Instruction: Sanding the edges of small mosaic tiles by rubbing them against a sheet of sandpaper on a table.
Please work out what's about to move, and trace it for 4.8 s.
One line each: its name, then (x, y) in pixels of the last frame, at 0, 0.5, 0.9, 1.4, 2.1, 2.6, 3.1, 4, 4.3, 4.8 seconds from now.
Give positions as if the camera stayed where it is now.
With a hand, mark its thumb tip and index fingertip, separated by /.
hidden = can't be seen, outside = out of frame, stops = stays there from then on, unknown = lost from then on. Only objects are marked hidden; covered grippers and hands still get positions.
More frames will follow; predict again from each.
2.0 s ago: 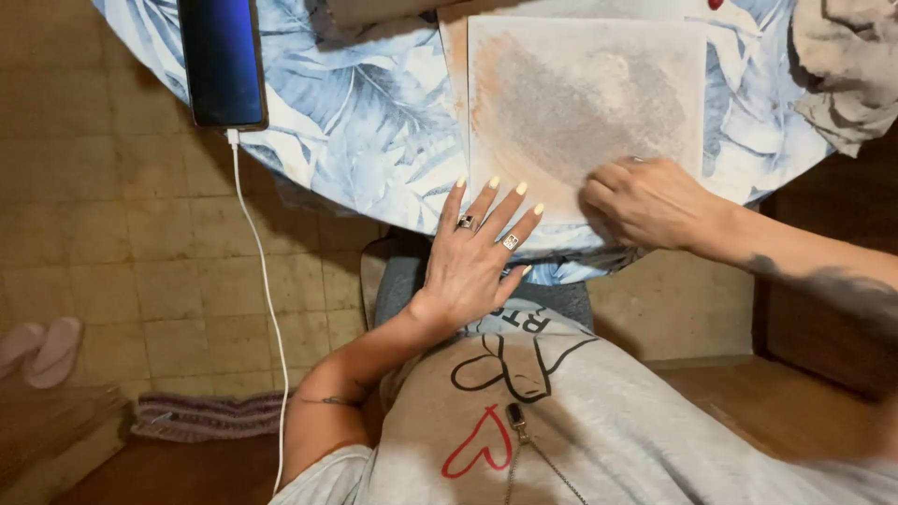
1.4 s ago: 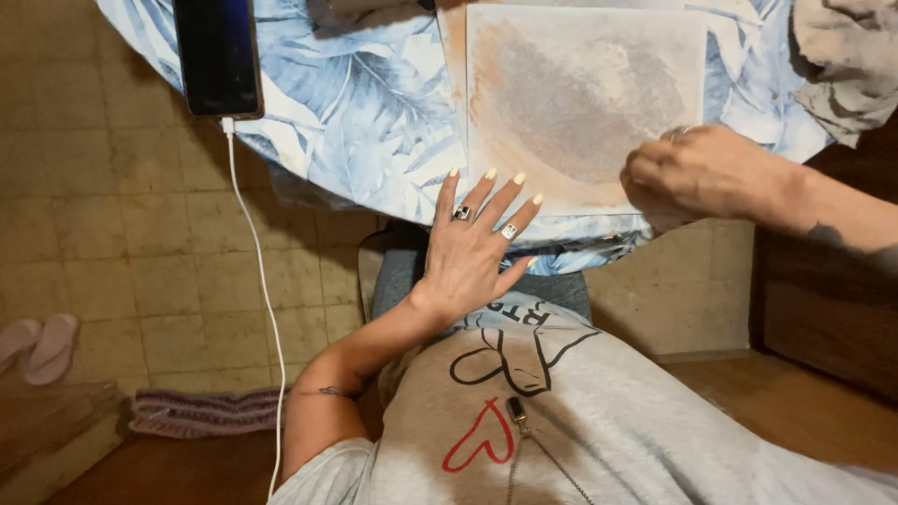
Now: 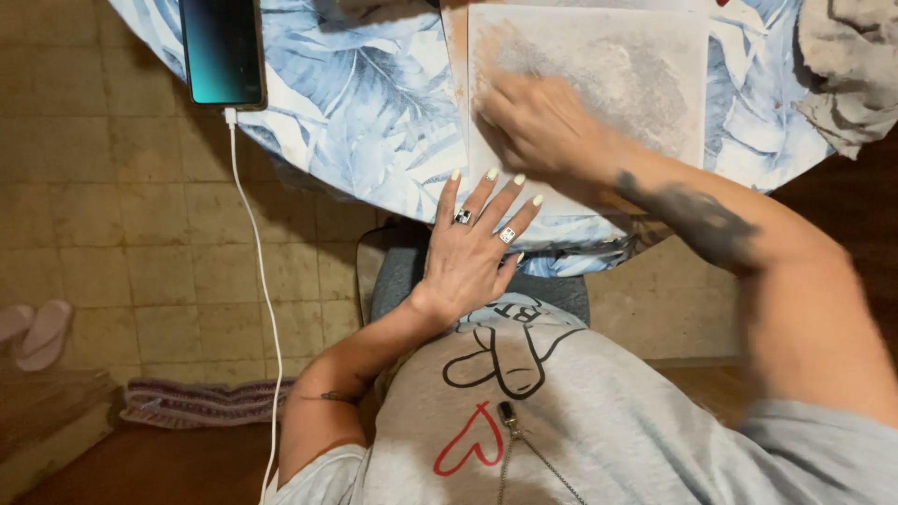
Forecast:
small round pink mosaic tile: hidden hidden (545, 172) hidden hidden hidden (557, 185) hidden hidden hidden
left hand: (519, 258)/(537, 203) (544, 255)/(536, 205) (541, 196)/(544, 149) (542, 198)/(548, 172) (535, 252)/(533, 210) (539, 255)/(536, 211) (551, 203)/(557, 165) (535, 258)/(537, 217) (528, 258)/(536, 214) (534, 264)/(540, 211)
right hand: (485, 107)/(501, 124) (651, 166)/(644, 157) (546, 169)/(543, 183) (549, 178)/(556, 199) (484, 87)/(502, 86) (681, 184)/(664, 185) (559, 181)/(569, 200) (598, 201)/(609, 196) (482, 91)/(490, 93) (646, 160)/(637, 148)

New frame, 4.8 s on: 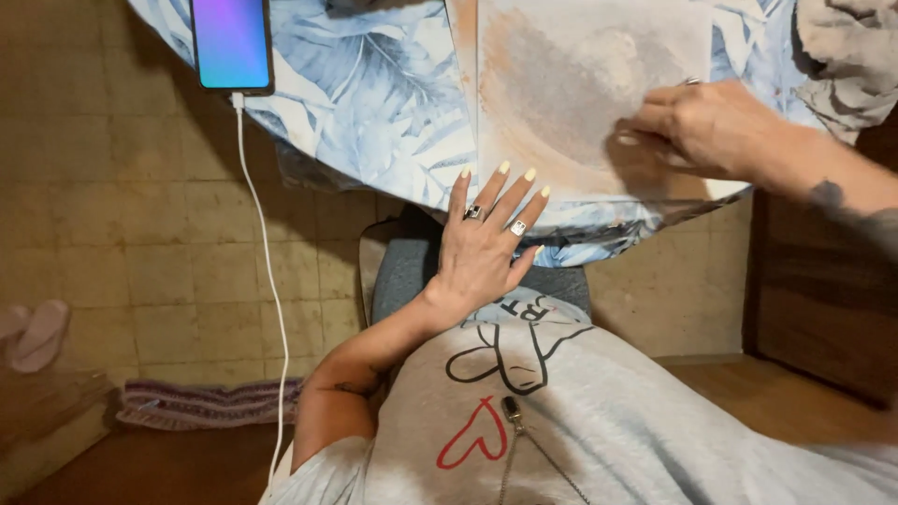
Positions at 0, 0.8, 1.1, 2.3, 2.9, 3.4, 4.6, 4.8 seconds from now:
left hand: (539, 246)/(546, 192) (525, 244)/(547, 193) (523, 242)/(546, 193) (546, 173)/(542, 124) (546, 171)/(544, 144) (535, 223)/(534, 182) (553, 173)/(558, 144) (550, 173)/(553, 147)
right hand: (648, 143)/(639, 132) (535, 157)/(540, 153) (538, 164)/(541, 157) (552, 138)/(558, 159) (550, 142)/(563, 173) (592, 174)/(604, 173) (562, 153)/(577, 180) (558, 151)/(574, 176)

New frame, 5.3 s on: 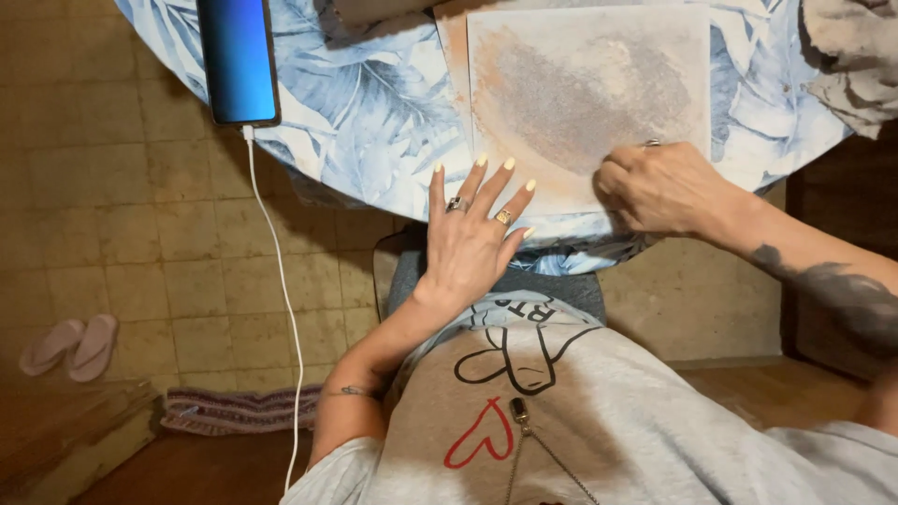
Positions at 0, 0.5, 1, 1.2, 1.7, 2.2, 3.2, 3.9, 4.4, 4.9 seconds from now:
left hand: (526, 224)/(529, 189) (540, 249)/(529, 190) (542, 252)/(531, 191) (543, 255)/(532, 189) (548, 194)/(542, 159) (549, 191)/(545, 174) (541, 236)/(531, 188) (542, 185)/(544, 158) (535, 228)/(528, 190) (535, 236)/(529, 191)
right hand: (613, 199)/(618, 187) (551, 177)/(553, 165) (480, 122)/(502, 129) (631, 205)/(635, 197) (561, 166)/(576, 188) (555, 169)/(568, 187) (665, 181)/(658, 182) (550, 159)/(562, 181) (609, 188)/(619, 182) (554, 175)/(551, 167)

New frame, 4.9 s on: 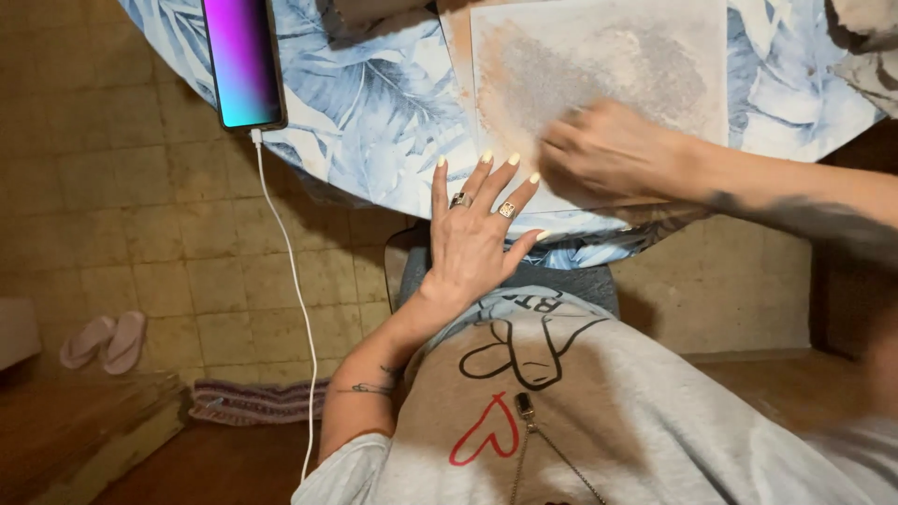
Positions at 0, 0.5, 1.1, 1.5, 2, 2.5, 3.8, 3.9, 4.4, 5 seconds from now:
left hand: (542, 230)/(534, 184) (551, 193)/(549, 150) (555, 190)/(550, 169) (546, 234)/(542, 181) (550, 248)/(537, 180) (548, 250)/(535, 184) (547, 233)/(537, 193) (544, 238)/(539, 190) (548, 248)/(534, 185) (548, 246)/(536, 188)
right hand: (561, 166)/(558, 159) (562, 174)/(565, 185) (564, 172)/(573, 186) (566, 177)/(570, 165) (611, 195)/(622, 184) (537, 166)/(543, 153) (624, 186)/(632, 183) (574, 183)/(582, 176) (598, 185)/(610, 187) (631, 193)/(631, 176)

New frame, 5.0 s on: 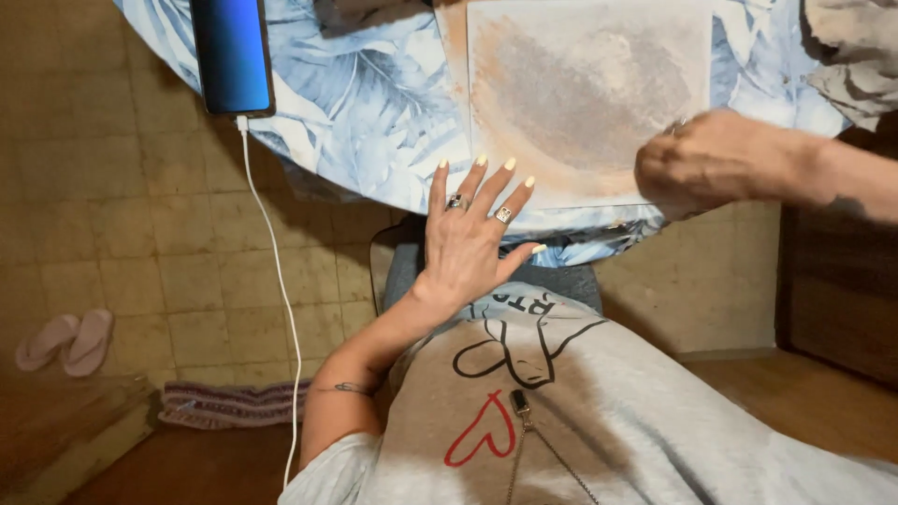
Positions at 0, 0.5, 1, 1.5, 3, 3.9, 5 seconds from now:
small round pink mosaic tile: hidden (528, 165) (518, 171) (521, 183) hidden (532, 159) (534, 173)
left hand: (540, 242)/(530, 185) (520, 198)/(521, 150) (519, 196)/(518, 150) (524, 196)/(520, 165) (519, 195)/(518, 113) (540, 181)/(532, 144) (533, 184)/(531, 160)
right hand: (619, 193)/(620, 177) (537, 161)/(520, 172) (542, 187)/(519, 193) (545, 189)/(519, 197) (707, 88)/(697, 96) (572, 144)/(525, 157) (573, 147)/(527, 176)

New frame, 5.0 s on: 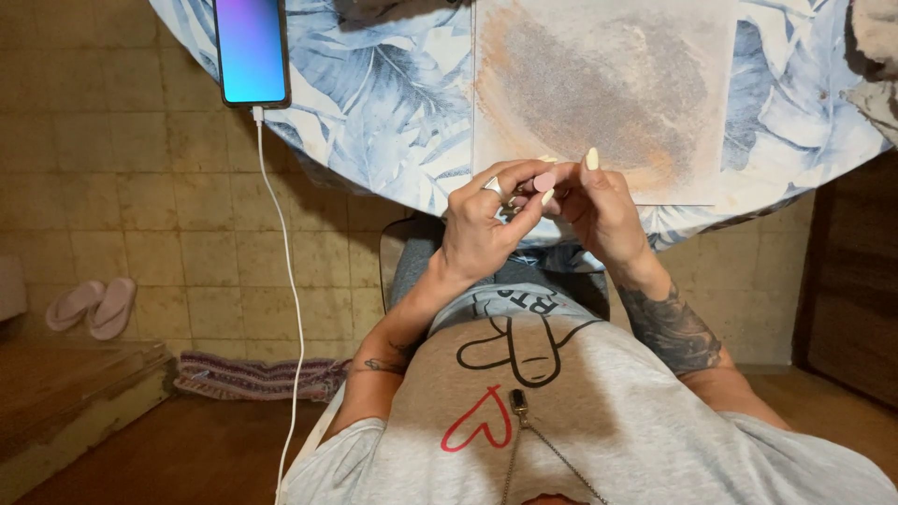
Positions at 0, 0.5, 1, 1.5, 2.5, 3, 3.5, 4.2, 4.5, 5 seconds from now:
small round pink mosaic tile: (544, 181) (541, 175) (541, 187) (537, 188) hidden hidden (546, 134) (551, 121) (551, 127) (542, 163)
left hand: (543, 192)/(542, 167) (541, 191)/(534, 151) (541, 202)/(548, 167) (541, 201)/(540, 173) (526, 253)/(526, 200) (532, 236)/(524, 183) (535, 157)/(548, 107) (550, 143)/(553, 96) (558, 147)/(555, 103) (546, 177)/(556, 128)
right hand: (586, 157)/(537, 183) (544, 165)/(526, 179) (556, 171)/(546, 194) (538, 177)/(532, 194) (521, 155)/(522, 165) (602, 160)/(601, 167) (544, 124)/(548, 159) (574, 126)/(556, 146) (576, 124)/(545, 140) (545, 157)/(547, 187)

